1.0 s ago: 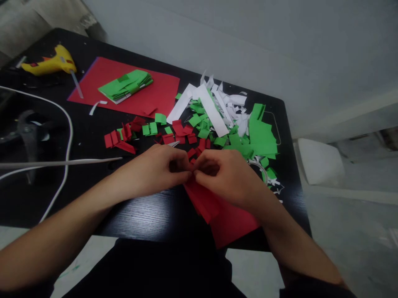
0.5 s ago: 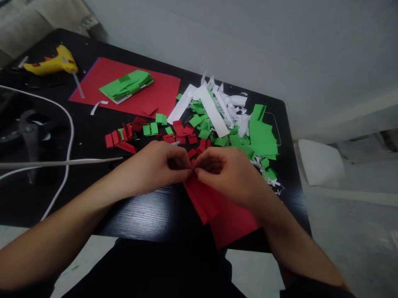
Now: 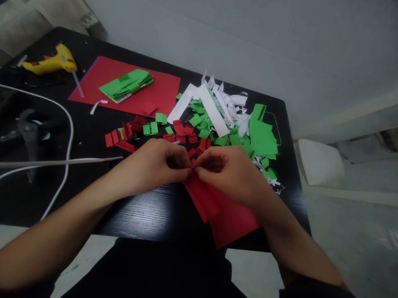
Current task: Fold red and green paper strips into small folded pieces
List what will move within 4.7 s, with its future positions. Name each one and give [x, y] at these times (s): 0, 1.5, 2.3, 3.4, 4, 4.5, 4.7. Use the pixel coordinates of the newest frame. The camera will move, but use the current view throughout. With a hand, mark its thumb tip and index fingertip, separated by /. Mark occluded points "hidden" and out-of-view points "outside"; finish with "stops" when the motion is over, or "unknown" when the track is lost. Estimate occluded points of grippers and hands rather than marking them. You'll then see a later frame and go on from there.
creased red paper strip: [200, 191] [194, 191] [191, 194] [195, 182] [194, 177] [199, 177] [197, 179]
left hand: [191, 172]/[189, 174] [192, 175]/[191, 178] [195, 178]/[190, 181] [183, 178]/[194, 178] [187, 171]/[192, 172] stops
right hand: [198, 169]/[191, 168] [197, 179]/[195, 174] [194, 181]/[195, 180] [200, 182]/[198, 181] [202, 178]/[201, 178] [209, 174]/[203, 178] [209, 174]/[203, 179]

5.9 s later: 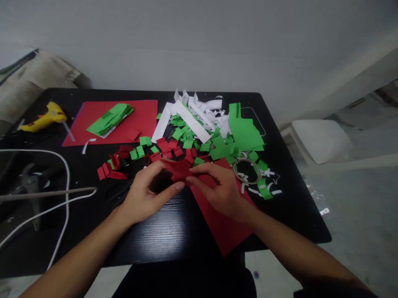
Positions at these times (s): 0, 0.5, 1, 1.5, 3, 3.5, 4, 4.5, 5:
creased red paper strip: [180, 171] [171, 185] [166, 184] [159, 190] [174, 179] [177, 176] [176, 176] [176, 174] [184, 172]
left hand: [182, 181]/[183, 170] [178, 184]/[182, 178] [179, 184]/[183, 179] [178, 186]/[184, 183] [184, 182]/[182, 181] [189, 182]/[184, 172] [185, 178]/[183, 174] [186, 175]/[183, 170] [183, 175]/[166, 158]
right hand: [188, 178]/[187, 174] [187, 184]/[188, 179] [189, 185]/[188, 181] [191, 188]/[187, 189] [191, 181]/[188, 183] [188, 178]/[187, 181] [187, 176]/[186, 179] [186, 180]/[184, 176] [189, 176]/[189, 168]

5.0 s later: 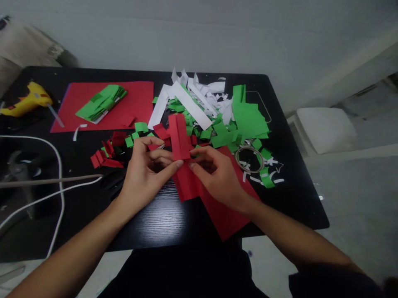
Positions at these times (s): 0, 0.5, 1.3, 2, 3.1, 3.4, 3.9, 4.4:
creased red paper strip: [183, 160] [178, 173] [172, 178] [181, 187] [192, 191] [191, 192] [192, 192] [192, 179]
left hand: [182, 163]/[163, 145] [180, 162]/[181, 159] [179, 160]/[180, 162] [180, 165]/[182, 165] [182, 170]/[182, 173] [181, 169]/[183, 171] [182, 171]/[183, 175] [166, 172]/[171, 159]
right hand: [189, 165]/[188, 156] [187, 162]/[185, 161] [185, 163]/[185, 166] [184, 167]/[183, 167] [187, 170]/[183, 172] [185, 168]/[182, 172] [186, 171]/[183, 173] [188, 162]/[187, 166]

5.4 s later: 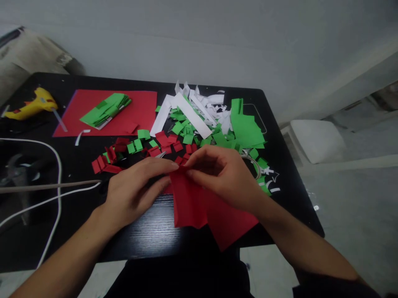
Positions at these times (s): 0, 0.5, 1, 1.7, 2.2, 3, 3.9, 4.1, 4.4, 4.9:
creased red paper strip: [187, 192] [187, 190] [185, 191] [184, 194] [185, 197] [184, 164] [185, 159] [185, 160] [181, 161] [178, 163]
left hand: [168, 178]/[178, 167] [168, 177]/[177, 164] [170, 181]/[176, 166] [167, 180]/[178, 165] [169, 180]/[175, 173] [177, 178]/[179, 173] [179, 168]/[181, 170] [179, 168]/[179, 170] [182, 170]/[177, 174] [183, 170]/[185, 171]
right hand: [186, 173]/[184, 169] [182, 171]/[179, 170] [178, 171]/[175, 171] [179, 174]/[174, 174] [180, 174]/[175, 178] [200, 162]/[198, 153] [185, 167]/[191, 168] [184, 167]/[190, 168] [182, 177]/[186, 165] [191, 174]/[187, 163]

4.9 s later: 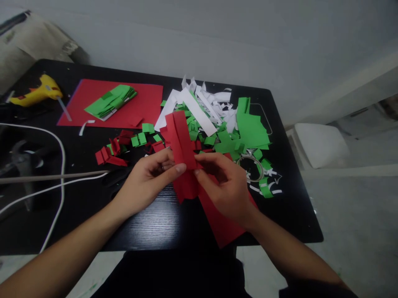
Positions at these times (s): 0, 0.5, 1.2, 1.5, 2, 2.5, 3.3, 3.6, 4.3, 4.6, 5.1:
creased red paper strip: [183, 158] [181, 160] [180, 163] [178, 161] [179, 164] [180, 165] [180, 167] [179, 166] [180, 167] [180, 167] [184, 163]
left hand: [188, 166]/[190, 167] [191, 168]/[193, 162] [189, 170]/[194, 161] [188, 168]/[192, 162] [189, 168]/[190, 162] [187, 168]/[187, 163] [189, 169]/[189, 163] [188, 169]/[187, 163] [190, 171]/[191, 165] [191, 170]/[192, 166] [188, 165]/[184, 173]
right hand: [195, 170]/[192, 159] [196, 169]/[190, 160] [197, 170]/[190, 166] [197, 174]/[190, 164] [193, 165]/[191, 166] [192, 166]/[189, 167] [192, 166]/[189, 169] [191, 166]/[188, 169] [191, 169]/[190, 172] [193, 163]/[190, 173] [191, 165]/[191, 170]

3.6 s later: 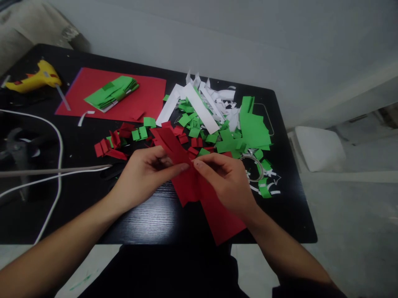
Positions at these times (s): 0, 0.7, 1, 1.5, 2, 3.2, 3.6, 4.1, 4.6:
creased red paper strip: [180, 162] [182, 163] [182, 164] [186, 159] [187, 163] [194, 161] [195, 161] stops
left hand: [190, 165]/[188, 160] [192, 167]/[192, 161] [193, 167]/[193, 163] [189, 162]/[185, 170] [191, 165]/[182, 173] [187, 167]/[186, 170] [187, 169]/[186, 172] [186, 169]/[186, 161] [181, 166]/[183, 162]

